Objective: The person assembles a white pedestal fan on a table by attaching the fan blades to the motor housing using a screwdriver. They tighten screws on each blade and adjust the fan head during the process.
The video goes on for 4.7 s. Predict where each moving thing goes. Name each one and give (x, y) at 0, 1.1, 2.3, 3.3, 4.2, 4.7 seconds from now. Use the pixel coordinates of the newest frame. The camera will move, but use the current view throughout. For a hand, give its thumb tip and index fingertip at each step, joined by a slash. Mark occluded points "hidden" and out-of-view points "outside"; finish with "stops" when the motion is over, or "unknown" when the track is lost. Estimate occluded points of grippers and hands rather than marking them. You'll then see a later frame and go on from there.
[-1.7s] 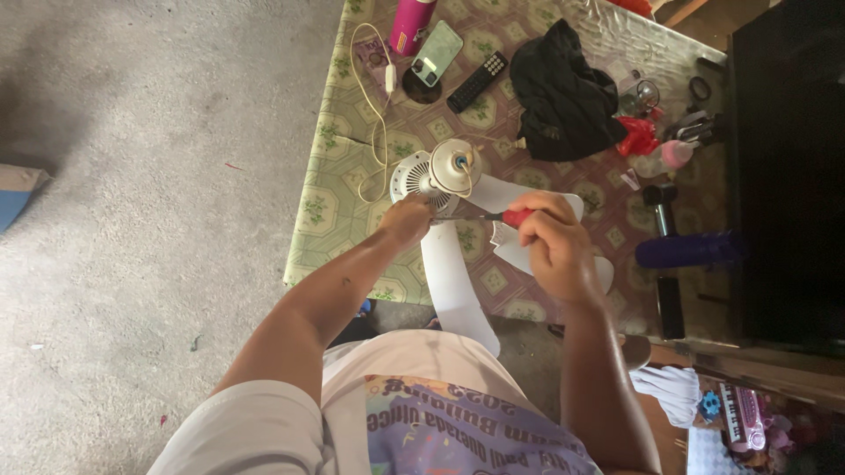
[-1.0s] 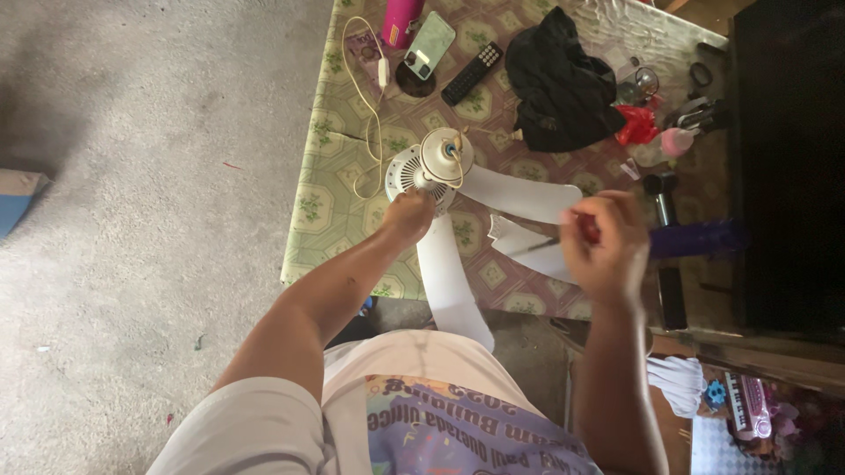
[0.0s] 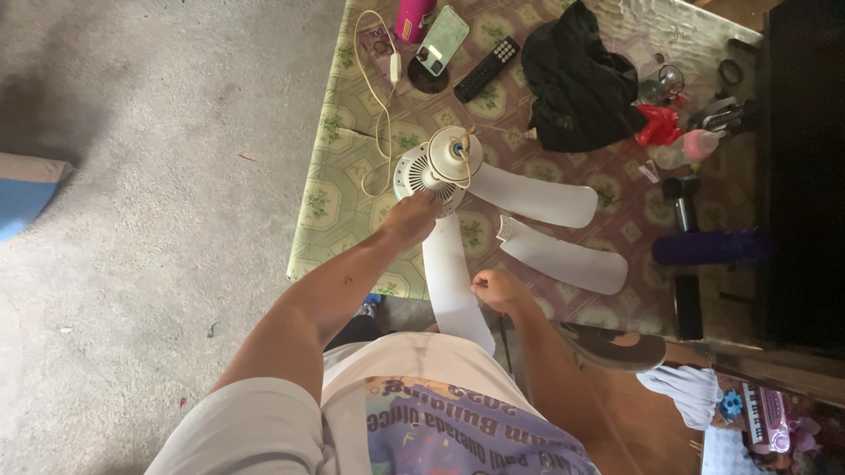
red-handled screwdriver: (504, 323) (520, 308) (529, 303) (530, 295) (522, 296) (521, 299)
left hand: (429, 215)/(433, 210) (435, 216)/(436, 207) (433, 213)/(439, 204) (440, 220)/(450, 201) stops
right hand: (472, 288)/(475, 287) (498, 276)/(496, 278) (503, 271)/(501, 273) (516, 246)/(521, 242) (499, 253)/(507, 249) (499, 256)/(509, 256)

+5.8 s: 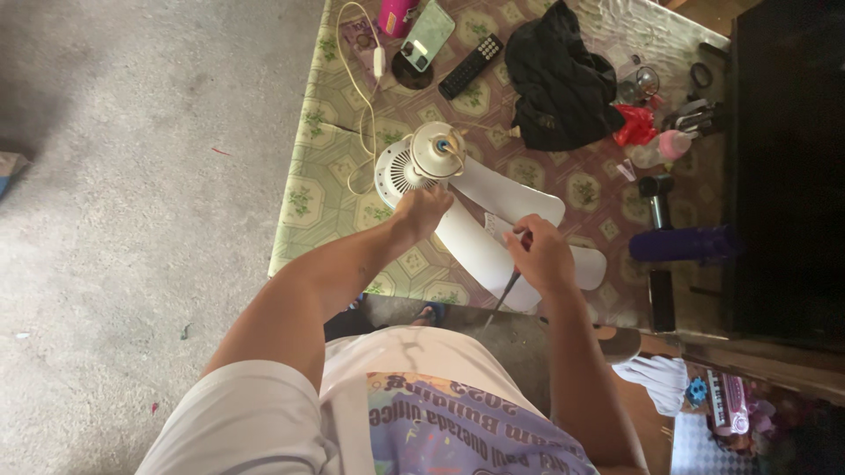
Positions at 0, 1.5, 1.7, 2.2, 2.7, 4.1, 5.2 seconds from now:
red-handled screwdriver: (514, 277) (509, 295) (508, 297) (512, 293) (539, 282) (564, 221) (547, 208)
white fan motor with attached blade: (415, 179) (403, 178) (401, 177) (392, 183) stops
left hand: (429, 217)/(440, 199) (426, 202)/(425, 196) (424, 204)/(423, 197) (474, 238)/(467, 242) (501, 235)/(500, 243) (408, 242)/(402, 244) (408, 245)/(402, 230)
right hand: (506, 236)/(517, 231) (496, 263)/(502, 255) (494, 264)/(496, 253) (488, 262)/(493, 248) (517, 245)/(517, 236) (593, 209)/(583, 207) (530, 241)/(515, 231)

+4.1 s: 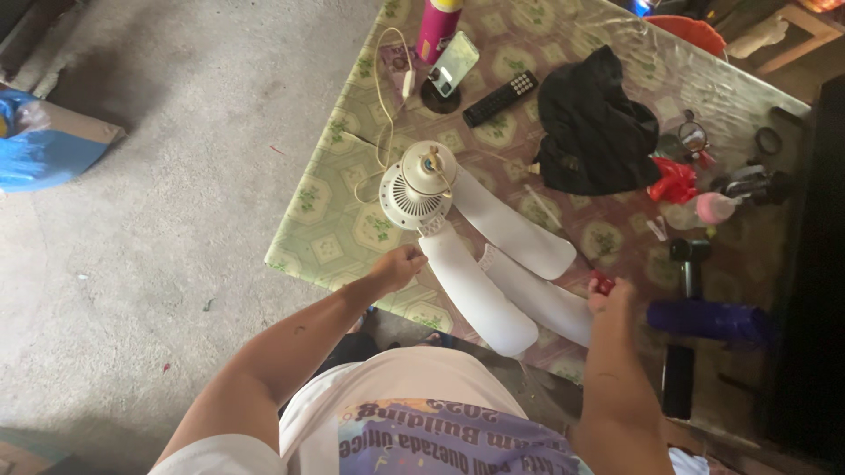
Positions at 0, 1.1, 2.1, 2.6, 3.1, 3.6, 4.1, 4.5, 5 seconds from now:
red-handled screwdriver: (590, 269) (580, 253) stops
left hand: (424, 259)/(421, 261) (418, 260)/(419, 246) (539, 427)/(539, 403) (563, 467)/(586, 432) (593, 441)/(598, 397) (571, 449)/(558, 412) (500, 430)/(472, 393) (451, 401)/(440, 397) (419, 340)/(382, 307)
right hand: (622, 263)/(612, 258) (545, 282)/(536, 270) outside outside outside (673, 449)/(653, 439) (638, 412)/(611, 399) (581, 365)/(568, 385) (521, 214)/(496, 215)

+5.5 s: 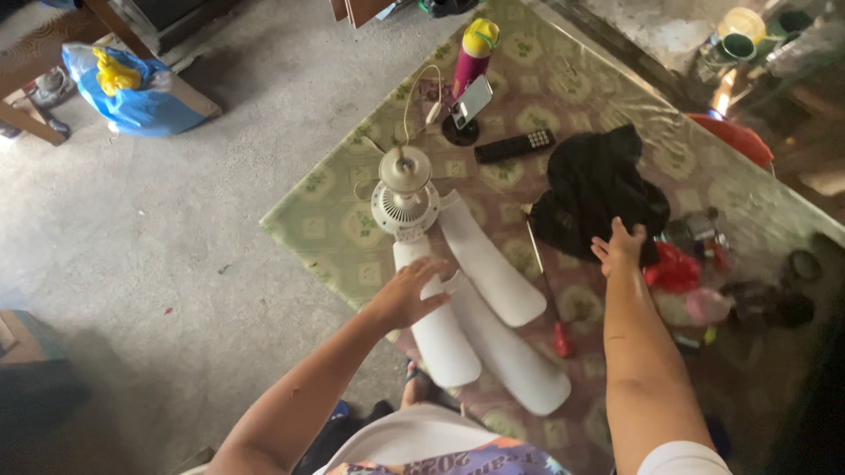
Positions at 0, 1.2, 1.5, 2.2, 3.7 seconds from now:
black cloth: (601, 195) (462, 288) (444, 295) (381, 249) (369, 162)
left hand: (446, 300)/(445, 263) (477, 292)/(492, 266) (395, 295)/(403, 267) (362, 266)/(374, 242) (174, 369)/(181, 355)
right hand: (619, 219)/(637, 221) (448, 296)/(473, 293) (432, 306)/(455, 287) (357, 332)/(349, 306) (223, 268)/(213, 270)

